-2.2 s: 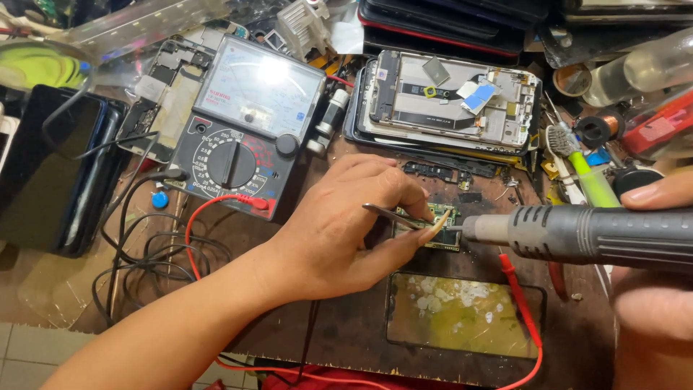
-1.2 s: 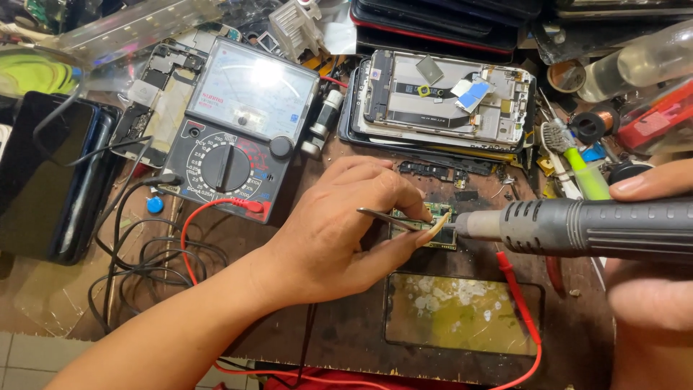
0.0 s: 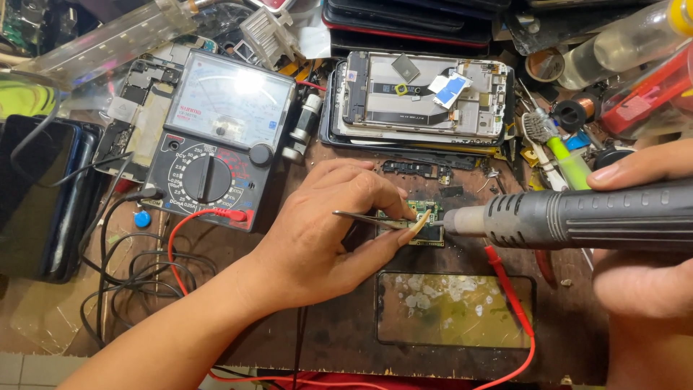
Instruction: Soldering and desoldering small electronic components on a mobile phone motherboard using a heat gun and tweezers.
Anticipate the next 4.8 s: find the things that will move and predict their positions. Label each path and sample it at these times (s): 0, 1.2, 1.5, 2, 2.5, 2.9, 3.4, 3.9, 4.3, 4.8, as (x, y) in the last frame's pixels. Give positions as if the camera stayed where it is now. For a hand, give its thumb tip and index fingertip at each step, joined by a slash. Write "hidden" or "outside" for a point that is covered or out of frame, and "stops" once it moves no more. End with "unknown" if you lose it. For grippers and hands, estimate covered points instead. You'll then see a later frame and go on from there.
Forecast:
right hand: (636, 222)/(605, 183) (608, 250)/(612, 181) (619, 240)/(609, 179) (607, 252)/(610, 196) (628, 232)/(611, 182) (628, 233)/(609, 182) (615, 233)/(612, 180) (615, 239)/(614, 180) (618, 236)/(610, 181) (599, 253)/(611, 187)

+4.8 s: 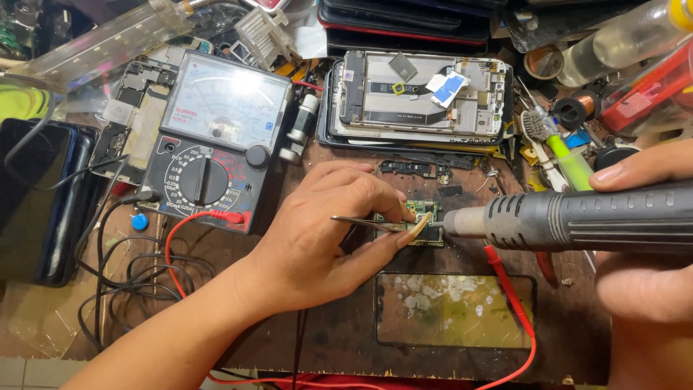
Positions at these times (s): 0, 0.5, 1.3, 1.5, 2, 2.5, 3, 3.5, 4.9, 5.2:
gray hot air gun: (567, 221) (566, 221) (565, 220) (565, 219) (578, 217) stops
right hand: (599, 252)/(611, 185) (615, 240)/(610, 185) (639, 218)/(608, 181) (657, 205)/(610, 184) outside/(597, 199) outside/(596, 193) outside/(592, 193) outside/(595, 194) outside/(596, 199) outside/(597, 195)

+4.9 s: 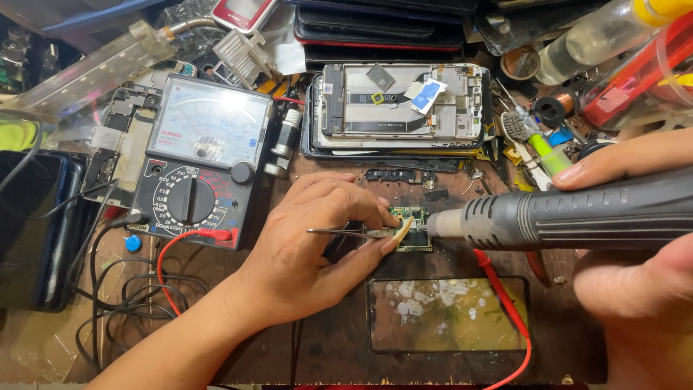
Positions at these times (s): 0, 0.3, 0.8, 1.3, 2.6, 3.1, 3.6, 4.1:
right hand: outside/(574, 199) outside/(575, 194) outside/(574, 200) outside/(573, 196) (645, 202)/(580, 184) (665, 214)/(582, 187) (657, 208)/(580, 188) (654, 201)/(577, 192)

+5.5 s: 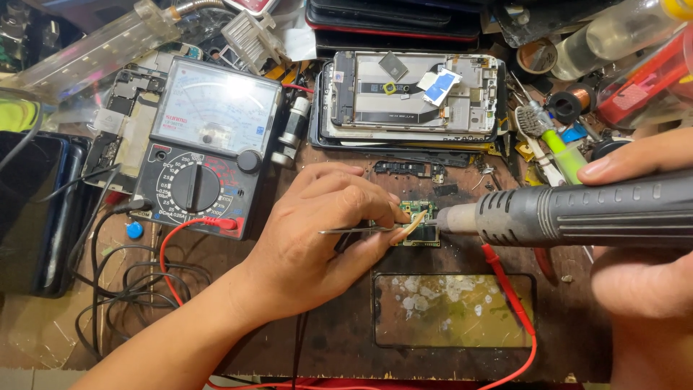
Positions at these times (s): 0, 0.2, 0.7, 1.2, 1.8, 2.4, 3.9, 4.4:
gray hot air gun: (563, 216) (563, 216) (563, 216) (561, 217) (562, 217) (561, 217) (585, 214) (593, 214)
right hand: (675, 212)/(599, 183) (687, 216)/(601, 185) (685, 209)/(598, 187) outside/(596, 189) (688, 218)/(595, 188) outside/(596, 188) outside/(580, 189) outside/(584, 190)

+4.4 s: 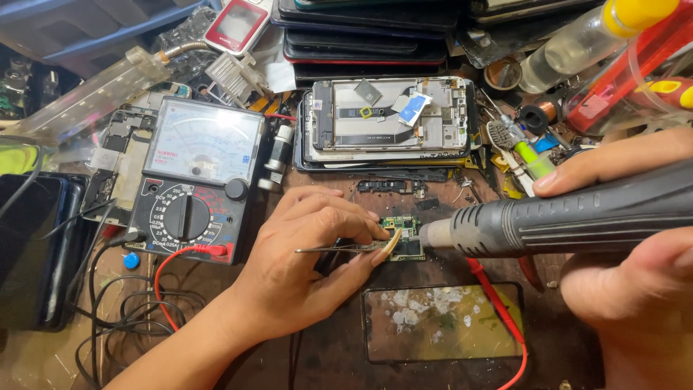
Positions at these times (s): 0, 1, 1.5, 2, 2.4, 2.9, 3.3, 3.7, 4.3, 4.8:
right hand: outside/(548, 201) (687, 256)/(554, 198) (682, 259)/(553, 199) (678, 258)/(551, 200) (680, 259)/(552, 200) (679, 251)/(549, 205) (680, 255)/(551, 202) stops

